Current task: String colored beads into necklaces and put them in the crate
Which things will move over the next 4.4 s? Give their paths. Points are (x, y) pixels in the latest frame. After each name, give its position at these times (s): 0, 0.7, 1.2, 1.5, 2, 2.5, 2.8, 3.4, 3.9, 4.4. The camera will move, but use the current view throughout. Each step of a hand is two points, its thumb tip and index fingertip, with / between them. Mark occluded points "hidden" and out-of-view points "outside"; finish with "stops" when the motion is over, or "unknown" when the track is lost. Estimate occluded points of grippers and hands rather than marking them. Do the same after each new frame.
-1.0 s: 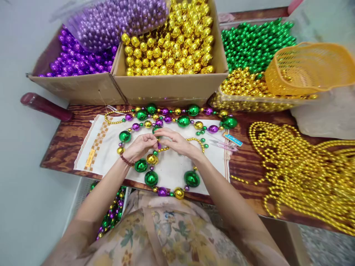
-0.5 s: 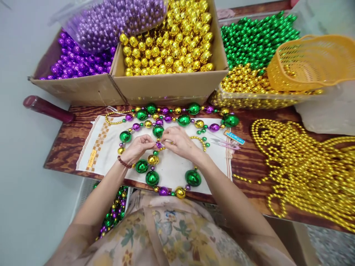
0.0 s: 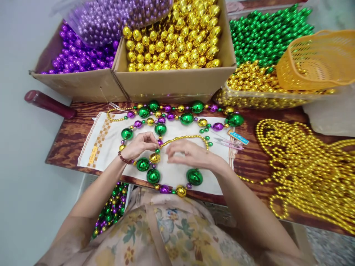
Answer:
left hand: (161, 147)/(155, 145) (156, 140)/(155, 143) (155, 139)/(153, 140) (157, 139)/(155, 140) (158, 139)/(155, 140) (151, 134)/(147, 137) (159, 137)/(154, 139) (155, 143)/(152, 144) (154, 146)/(148, 145) (152, 143)/(149, 145)
right hand: (166, 157)/(167, 160) (157, 140)/(156, 142) (201, 127)/(197, 127) (163, 139)/(159, 140) (162, 137)/(162, 141) (169, 147)/(170, 150) (167, 143)/(169, 147) (147, 125)/(146, 125) (157, 147)/(157, 150) (153, 142)/(151, 145)

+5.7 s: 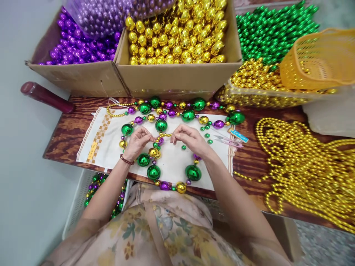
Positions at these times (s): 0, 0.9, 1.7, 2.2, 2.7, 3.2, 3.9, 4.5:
green, purple and gold bead necklace: (155, 154) (157, 153) (156, 154) (156, 154) (156, 154) (157, 154) (162, 157) (162, 157)
pink thread snips: (230, 142) (229, 139) (167, 135) (164, 135) (163, 136) (164, 136) (236, 147) (236, 147)
blue lighter: (239, 135) (239, 135) (239, 135) (239, 135) (239, 135) (239, 135) (246, 137) (236, 132)
left hand: (154, 134)/(149, 135) (157, 130)/(151, 130) (153, 128)/(147, 129) (154, 128)/(149, 130) (154, 128)/(148, 129) (154, 129)/(148, 130) (294, 224)/(292, 227) (198, 165)/(199, 166)
right hand: (175, 133)/(176, 136) (231, 144)/(230, 141) (166, 134)/(163, 133) (161, 135)/(162, 139) (159, 135)/(165, 140) (163, 136)/(164, 141) (252, 145)/(245, 141) (236, 134)/(235, 134)

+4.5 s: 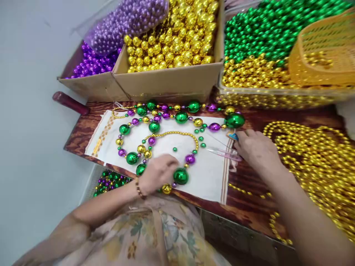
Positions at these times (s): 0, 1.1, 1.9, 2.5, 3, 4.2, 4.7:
green, purple and gold bead necklace: (148, 154) (146, 136) (146, 132) stops
blue lighter: (234, 137) (153, 110) (159, 97) (156, 94) (155, 94) (152, 100) (153, 100)
left hand: (176, 165)/(179, 167) (140, 115)/(141, 111) unknown
right hand: (234, 139)/(234, 139) (150, 116)/(152, 118) (155, 101)/(155, 103) (154, 94)/(156, 102) (155, 97)/(155, 100) (151, 91)/(153, 107) (151, 92)/(154, 108)

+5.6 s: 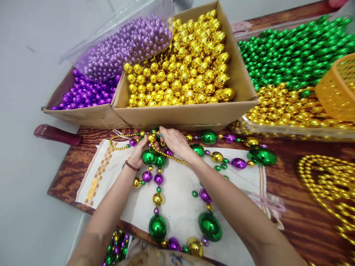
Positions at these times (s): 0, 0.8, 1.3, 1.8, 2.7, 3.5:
green, purple and gold bead necklace: (159, 179) (159, 180) (161, 195) (152, 211) outside outside
blue lighter: (160, 134) (177, 137) (263, 172) (269, 183) (269, 183) hidden
left hand: (149, 133)/(156, 139) (148, 136)/(155, 139) (148, 166)/(153, 153) (144, 186)/(150, 169) (114, 254)/(119, 232) outside/(64, 254)
right hand: (160, 126)/(161, 142) (176, 138)/(176, 140) (264, 174)/(261, 172) (166, 181)/(162, 169) (135, 243)/(135, 234) (155, 251)/(163, 258)

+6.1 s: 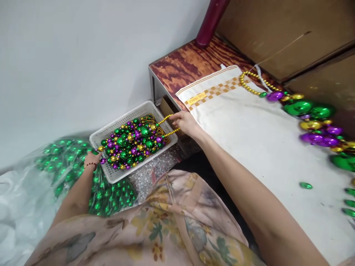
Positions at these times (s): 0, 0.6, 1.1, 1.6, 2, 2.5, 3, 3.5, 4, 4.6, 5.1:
green, purple and gold bead necklace: (136, 137) (136, 136) (144, 135) hidden hidden hidden hidden hidden hidden hidden hidden
thin white string: hidden hidden hidden hidden hidden hidden hidden hidden hidden outside (345, 182)
left hand: (102, 153)/(93, 154) (104, 145)/(95, 147) unknown
right hand: (173, 122)/(167, 120) (169, 120)/(162, 116) (176, 148)/(169, 146) (237, 171)/(226, 164) (273, 182)/(256, 177) (282, 191)/(264, 184) (310, 216)/(290, 202) outside outside/(345, 263) outside outside/(347, 237)

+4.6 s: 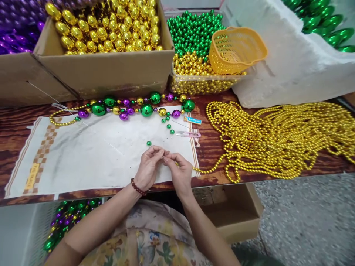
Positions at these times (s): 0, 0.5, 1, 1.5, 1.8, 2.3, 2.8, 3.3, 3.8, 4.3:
thin white string: (130, 146) (122, 152) (130, 159) (142, 154) (142, 152) (140, 151) (141, 149) (177, 153) (169, 152) (159, 154)
strand of small gold beads: (202, 171) (201, 170) (214, 166) (216, 167) (211, 163) (209, 161) (206, 160) (209, 159) (207, 161) (202, 161)
left hand: (168, 151)/(164, 153) (167, 148)/(164, 154) (179, 159)/(173, 161) (182, 153)/(179, 154) (181, 155)/(181, 153) (174, 154)/(174, 159) (177, 154)/(177, 157) (177, 152)/(173, 157) (169, 150)/(168, 155) (162, 155)/(164, 156)
right hand: (166, 157)/(163, 161) (164, 159)/(162, 163) (176, 157)/(167, 156) (188, 155)/(184, 151) (183, 155)/(175, 147) (180, 154)/(176, 156) (177, 149)/(175, 152) (185, 144)/(185, 147) (178, 147)/(175, 148) (161, 160)/(159, 158)

